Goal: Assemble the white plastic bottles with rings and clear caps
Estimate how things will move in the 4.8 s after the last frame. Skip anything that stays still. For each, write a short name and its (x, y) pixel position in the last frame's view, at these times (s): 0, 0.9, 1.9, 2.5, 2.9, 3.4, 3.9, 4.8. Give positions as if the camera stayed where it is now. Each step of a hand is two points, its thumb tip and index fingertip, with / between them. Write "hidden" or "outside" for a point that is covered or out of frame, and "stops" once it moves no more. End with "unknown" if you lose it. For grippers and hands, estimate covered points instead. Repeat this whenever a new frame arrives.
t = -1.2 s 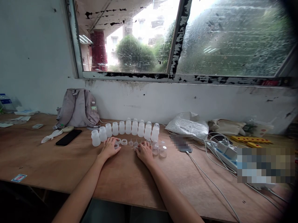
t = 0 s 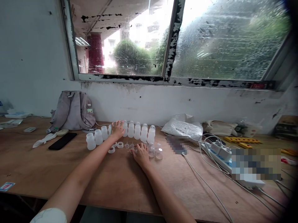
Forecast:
white plastic bottle: (125, 129) (123, 150) (131, 156) (123, 149) (122, 148) (132, 152) (135, 155) (127, 159)
clear bottle cap: (125, 122) (124, 139) (138, 144) (142, 146) (145, 151) hidden hidden hidden
white screw ring: hidden hidden (136, 147) (124, 139) (120, 138) (137, 146) stops
clear silicone nipple: hidden hidden hidden (124, 134) (119, 134) hidden hidden (138, 144)
left hand: (124, 129)/(125, 122) (122, 141)/(120, 135) (135, 157)/(138, 152) (125, 145)/(129, 142) (123, 143)/(125, 141) (135, 156)/(133, 146) (138, 161)/(138, 154) (130, 148)/(137, 154)
right hand: (132, 150)/(135, 147) (136, 145)/(135, 145) (141, 140)/(139, 139) (144, 142)/(146, 140) (145, 148)/(146, 146) (134, 144)/(135, 139) (134, 143)/(133, 141) (139, 139)/(138, 142)

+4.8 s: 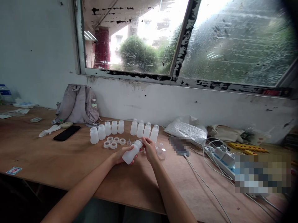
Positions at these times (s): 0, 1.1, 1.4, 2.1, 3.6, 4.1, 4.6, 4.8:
white plastic bottle: (130, 155) (129, 127) stops
white screw ring: (138, 144) (130, 156) (130, 156) (132, 149) (123, 146) (120, 148) (121, 147) (120, 146)
clear silicone nipple: (142, 142) (129, 154) (128, 155) (129, 148) (131, 149) (129, 148) stops
left hand: (133, 145)/(139, 151) (131, 127)/(130, 123) (130, 127)/(129, 123) (130, 149)/(131, 146) (124, 149)/(123, 144) (123, 152)/(123, 144) (124, 150)/(123, 143) (122, 149)/(120, 139)
right hand: (143, 137)/(141, 140) (126, 156)/(129, 153) (125, 157)/(129, 153) (131, 150)/(128, 148) (131, 150)/(130, 148) (133, 151)/(128, 146) (134, 150)/(130, 148) (136, 149)/(132, 149)

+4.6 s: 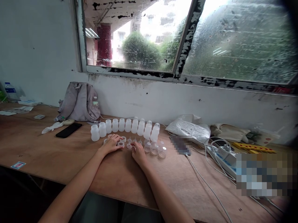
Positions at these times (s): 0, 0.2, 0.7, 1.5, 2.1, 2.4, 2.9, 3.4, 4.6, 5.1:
white plastic bottle: (135, 126) (135, 126) (135, 126) (135, 126) (135, 126) (136, 125) (128, 147) (132, 151) (127, 147) (127, 145)
clear bottle cap: (136, 118) (136, 118) (136, 118) (136, 118) (136, 119) (137, 119) (130, 137) (137, 138) (164, 155) (165, 156)
white screw ring: hidden hidden hidden hidden hidden hidden hidden (135, 142) (128, 136) (127, 135)
left hand: (124, 148)/(123, 140) (122, 147)/(121, 137) (119, 146)/(118, 135) (121, 145)/(120, 137) (139, 122)/(138, 117) (139, 123)/(138, 119) (131, 142)/(130, 133) (135, 156)/(136, 143) (128, 143)/(133, 143) (131, 146)/(130, 145)
right hand: (135, 148)/(130, 146) (136, 147)/(132, 146) (134, 150)/(130, 149) (134, 150)/(130, 150) (135, 150)/(131, 149) (135, 150)/(131, 148) (137, 146)/(135, 146) (134, 141)/(133, 141) (160, 154)/(162, 149) (160, 153)/(167, 148)

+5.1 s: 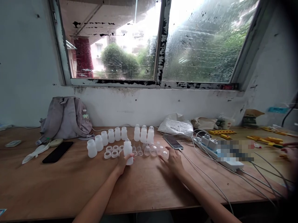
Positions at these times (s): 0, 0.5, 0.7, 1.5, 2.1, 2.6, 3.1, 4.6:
white plastic bottle: (128, 154) (137, 146) (134, 148) (127, 146) (130, 149) (126, 148) (128, 144) (131, 132)
white screw ring: (127, 144) (129, 143) (130, 142) (134, 140) (137, 146) (135, 142) (136, 140) hidden
clear silicone nipple: (127, 139) (130, 139) (131, 140) (137, 140) (140, 143) (139, 140) (140, 139) hidden
left hand: (134, 153)/(132, 153) (142, 149)/(141, 147) (138, 144)/(141, 146) (129, 148)/(129, 146) (130, 151)/(131, 148) (133, 146)/(133, 145) (134, 145)/(134, 141) (133, 133)/(132, 127)
right hand: (161, 154)/(164, 148) (136, 133)/(135, 135) (135, 131)/(133, 132) (140, 138)/(135, 138) (141, 139)/(145, 147) (141, 140)/(140, 141) (142, 136)/(143, 140) unknown

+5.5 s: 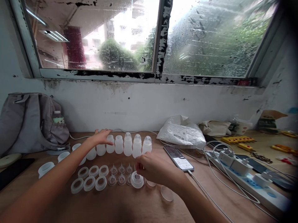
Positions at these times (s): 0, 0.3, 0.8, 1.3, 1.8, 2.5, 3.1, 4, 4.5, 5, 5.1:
white plastic bottle: (128, 146) (128, 146) (128, 146) (128, 146) (128, 146) (128, 146) (128, 146) (123, 154) (114, 199) stops
clear bottle cap: (128, 136) (128, 136) (128, 136) (128, 136) (128, 136) (128, 136) (128, 136) (132, 144) (128, 185) (131, 183) (131, 182)
white screw ring: (137, 181) (137, 181) (121, 185) (104, 222) (67, 196) (63, 188) stops
clear silicone nipple: (137, 175) (137, 175) (121, 181) (107, 222) (117, 207) (109, 202) (104, 196) (99, 199) hidden hidden hidden
left hand: (113, 143)/(113, 132) (119, 143)/(121, 132) (124, 191)/(125, 175) outside/(109, 217) (68, 202)/(70, 188) (66, 190)/(69, 181) (91, 178)/(95, 168) (97, 197)/(95, 179) (108, 218)/(109, 190) (110, 220)/(111, 191) (111, 219)/(111, 189)
right hand: (142, 168)/(141, 174) (142, 167)/(141, 175) (128, 174)/(126, 176) outside/(113, 218) (126, 210)/(119, 202) (119, 199)/(115, 193) (112, 192)/(111, 186) (119, 155)/(124, 147) (124, 190)/(125, 176) (129, 184)/(128, 175) (129, 184)/(129, 173)

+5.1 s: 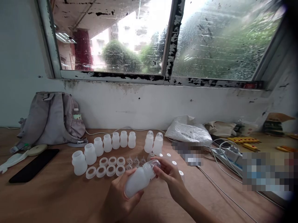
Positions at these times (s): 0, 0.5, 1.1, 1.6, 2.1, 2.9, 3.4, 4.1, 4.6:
white plastic bottle: (137, 182) (136, 181) (128, 181) (131, 184) (131, 181) (134, 192) (130, 191) (132, 192) (137, 184)
clear bottle cap: (154, 167) (152, 165) (167, 162) (169, 180) (169, 180) (170, 179) hidden hidden hidden
white screw ring: (149, 171) (147, 169) (139, 172) (142, 176) (141, 171) (148, 184) (143, 175) (146, 177) (153, 168)
clear silicone nipple: hidden hidden (144, 168) (147, 173) (146, 168) (153, 181) (148, 170) (151, 172) (158, 164)
left hand: (140, 193)/(138, 171) (138, 189)/(136, 169) (131, 190)/(130, 171) (132, 195)/(132, 175) (132, 190)/(130, 170) (142, 202)/(140, 186) (131, 179)/(136, 186) (134, 180)/(137, 187) (136, 187)/(140, 174)
right hand: (154, 167)/(151, 161) (152, 164)/(149, 158) (165, 163)/(164, 155) (168, 178)/(168, 171) (153, 176)/(152, 171) (147, 177)/(148, 188) (154, 168)/(151, 168) (154, 166)/(152, 170) (161, 162)/(160, 161)

